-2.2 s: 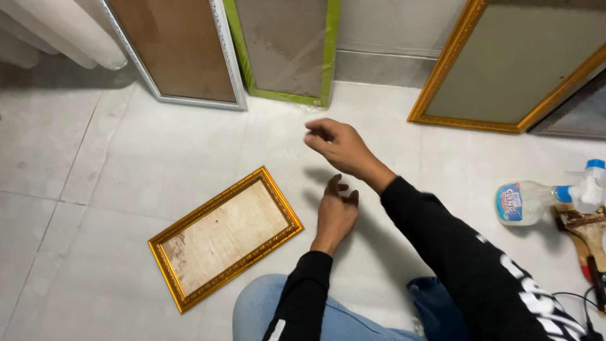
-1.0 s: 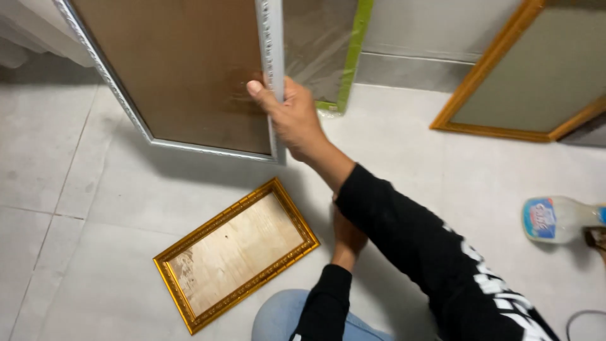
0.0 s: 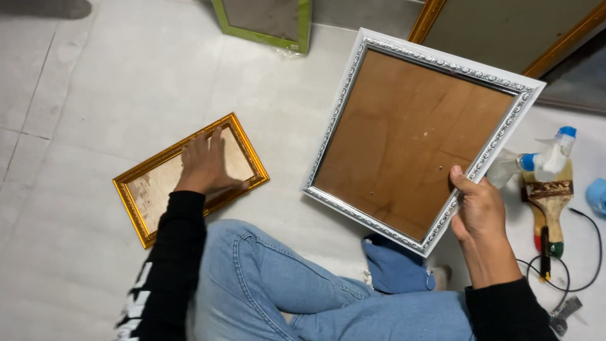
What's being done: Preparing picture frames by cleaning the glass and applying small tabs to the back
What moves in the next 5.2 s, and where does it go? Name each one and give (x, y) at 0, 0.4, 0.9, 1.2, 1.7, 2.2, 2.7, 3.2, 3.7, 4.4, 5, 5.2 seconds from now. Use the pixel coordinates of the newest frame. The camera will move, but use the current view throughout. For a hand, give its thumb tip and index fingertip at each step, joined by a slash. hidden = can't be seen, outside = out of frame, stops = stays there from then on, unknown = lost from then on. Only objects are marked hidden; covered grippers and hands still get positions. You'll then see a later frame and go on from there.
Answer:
silver ornate picture frame: (417, 142) (400, 156) (375, 166) (381, 158) (364, 149) (360, 160) (361, 168) (358, 161) (378, 126) (362, 164) (361, 159) (361, 158)
small gold picture frame: (191, 179) (194, 173) (186, 141) stops
left hand: (248, 188)/(221, 130) (230, 197)/(218, 173) (312, 142)/(289, 143) (322, 134)/(321, 154) (312, 125)/(308, 147) (312, 133)/(309, 148) (312, 142)/(310, 152) (311, 134)/(311, 153) (284, 116)/(294, 129) (313, 144)/(303, 134) (305, 142)/(302, 136) (310, 148)/(303, 139)
right hand: (459, 172)/(457, 168) (445, 175)/(448, 177) (415, 166)/(427, 169) (426, 154)/(431, 160) (417, 161)/(421, 155) (403, 178)/(419, 170) (402, 193)/(421, 181) (515, 197)/(539, 221) (490, 130)/(422, 159) (417, 173)/(424, 142) (413, 181)/(427, 148) (407, 179)/(425, 154)

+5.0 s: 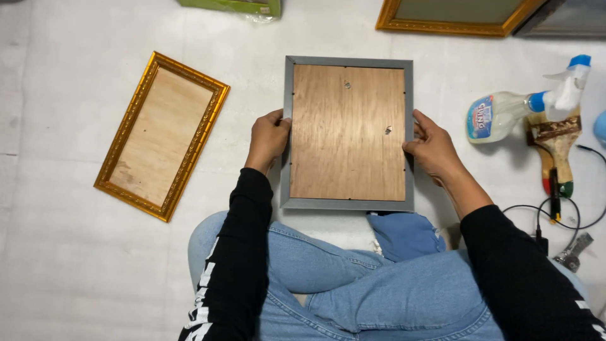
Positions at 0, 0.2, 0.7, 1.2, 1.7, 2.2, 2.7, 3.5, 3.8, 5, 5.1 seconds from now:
silver ornate picture frame: (348, 134) (350, 132) (345, 139) (336, 122) (326, 130) (346, 136) (349, 134) (343, 139) (338, 139) (354, 140) (355, 142)
black and yellow utility knife: (555, 194) (555, 194) (555, 194) (546, 188) (541, 184) (577, 181) (489, 90) (397, 123) (422, 128) (447, 111) (444, 112)
left hand: (288, 122)/(285, 115) (295, 128)/(286, 118) (301, 111)/(288, 132) (298, 101)/(287, 123) (287, 110)/(272, 126) (292, 114)/(281, 132) (291, 102)/(277, 87) (299, 80)/(283, 70) (298, 73)/(274, 94) (291, 151)/(290, 179) (307, 164)/(286, 179)
right hand: (407, 150)/(418, 112) (400, 148)/(417, 119) (396, 140)/(408, 110) (572, 168)/(557, 156) (533, 200)/(541, 199) (575, 193)/(582, 184) (489, 112)/(484, 88) (402, 139)/(398, 139) (421, 141)/(425, 149) (437, 114)/(434, 99) (432, 115)/(428, 100)

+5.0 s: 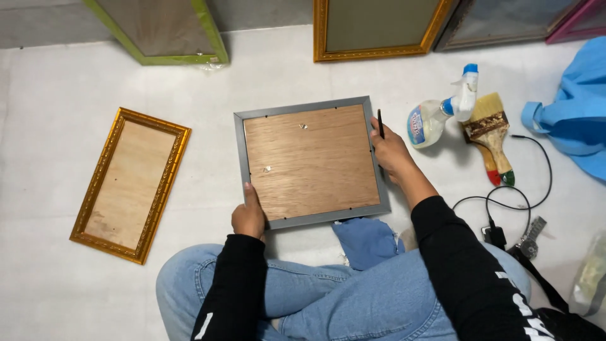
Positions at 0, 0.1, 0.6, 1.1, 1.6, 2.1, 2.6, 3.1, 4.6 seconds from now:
silver ornate picture frame: (311, 163) (312, 165) (307, 157) (305, 152) (305, 152) (305, 152) (310, 158) stops
black and yellow utility knife: (381, 127) (378, 128) (369, 133) (337, 141) (334, 146) (341, 143) (343, 117) (338, 111) (333, 95)
left hand: (252, 181)/(258, 207) (269, 190)/(255, 207) (287, 166)/(259, 147) (322, 148)/(317, 126) (316, 146)/(314, 133) (322, 147)/(311, 135) (336, 184)/(317, 142) stops
right hand: (375, 131)/(372, 119) (371, 132)/(367, 120) (357, 135)/(360, 122) (337, 144)/(332, 138) (340, 151)/(330, 139) (341, 146)/(337, 135) (343, 121)/(342, 110) (342, 118)/(338, 109) (338, 99)/(338, 95)

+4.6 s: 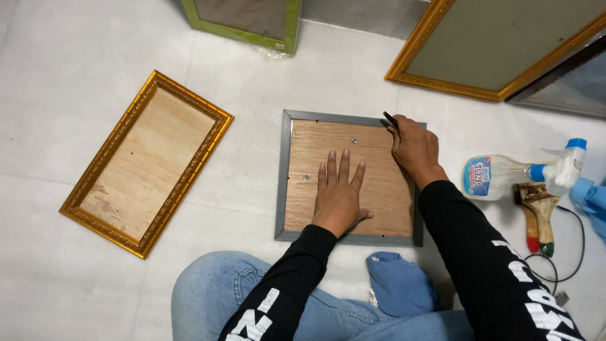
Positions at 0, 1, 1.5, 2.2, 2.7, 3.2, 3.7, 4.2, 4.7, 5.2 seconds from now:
silver ornate picture frame: (352, 178) (355, 176) (354, 175) (358, 173) (381, 168) (384, 180) (387, 183) (387, 182) (369, 155) (371, 159)
black and yellow utility knife: (391, 120) (452, 174) (442, 178) (443, 199) stops
left hand: (370, 215)/(361, 163) (300, 162)/(275, 154) (299, 158)/(276, 155) (314, 146)/(290, 154) (323, 122)/(311, 128) (341, 133)/(321, 145) (347, 142)/(326, 152) (347, 144)/(325, 156) (291, 130)/(271, 134) (246, 135)/(260, 86)
right hand: (393, 125)/(393, 121) (434, 175)/(428, 174) (432, 192)/(435, 182) (413, 190)/(419, 188) (453, 160)/(451, 166) (467, 150)/(474, 156) (467, 157)/(477, 161) (465, 158)/(475, 159) (513, 140)/(465, 157) (463, 195)/(479, 132)

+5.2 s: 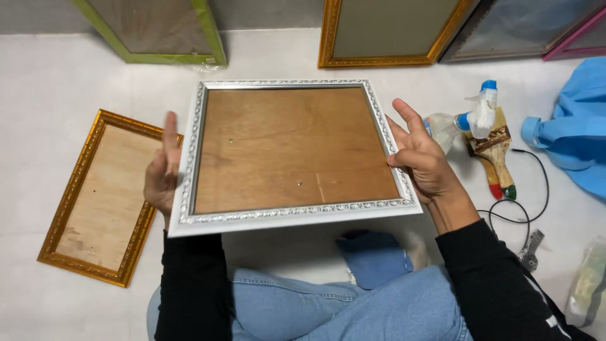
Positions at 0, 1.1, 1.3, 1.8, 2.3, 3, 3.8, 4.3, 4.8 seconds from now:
silver ornate picture frame: (292, 152) (307, 169) (312, 168) (310, 166) stops
glass cleaner spray bottle: (454, 126) (454, 126) (454, 126) (426, 143) (371, 203) (433, 145) (442, 133) stops
blue cloth rag: (374, 258) (374, 258) (374, 258) (374, 258) (374, 258) (374, 258) (380, 260) (378, 255) (380, 243)
left hand: (163, 158)/(175, 111) (245, 180)/(235, 180) (238, 172)/(229, 159) (245, 174)/(233, 162) (249, 174)/(232, 163) (252, 169)/(232, 160) (370, 251)/(341, 245) (350, 258)/(345, 260) (341, 217)/(339, 210)
right hand: (390, 165)/(393, 103) (389, 169)/(403, 177) (450, 150)/(502, 140) (411, 109)/(424, 96) (337, 192)/(344, 187) (427, 120)/(439, 112) (398, 211)/(415, 194) (354, 243)/(353, 221) (360, 213)/(351, 194)

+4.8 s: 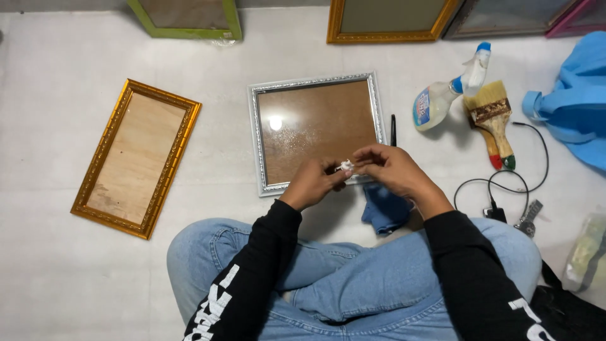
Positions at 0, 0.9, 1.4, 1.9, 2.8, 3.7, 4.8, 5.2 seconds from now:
silver ornate picture frame: (319, 133) (319, 133) (318, 139) (320, 144) (322, 146) (313, 145) stops
small white tissue wad: (346, 169) (347, 155) (380, 158) (379, 159) (330, 160) (372, 136) (294, 150) (359, 122)
left hand: (345, 175)/(344, 172) (330, 151)/(316, 127) (267, 164)/(253, 164) (271, 185)/(263, 186) (261, 146)/(245, 134) (258, 120)/(254, 129) (244, 115)/(252, 119) (242, 116)/(250, 121)
right hand: (364, 174)/(356, 158) (351, 160)/(349, 150) (386, 163)/(384, 159) (382, 168)/(383, 163) (331, 170)/(331, 169) (370, 142)/(372, 142) (290, 158)/(290, 159) (357, 130)/(360, 128)

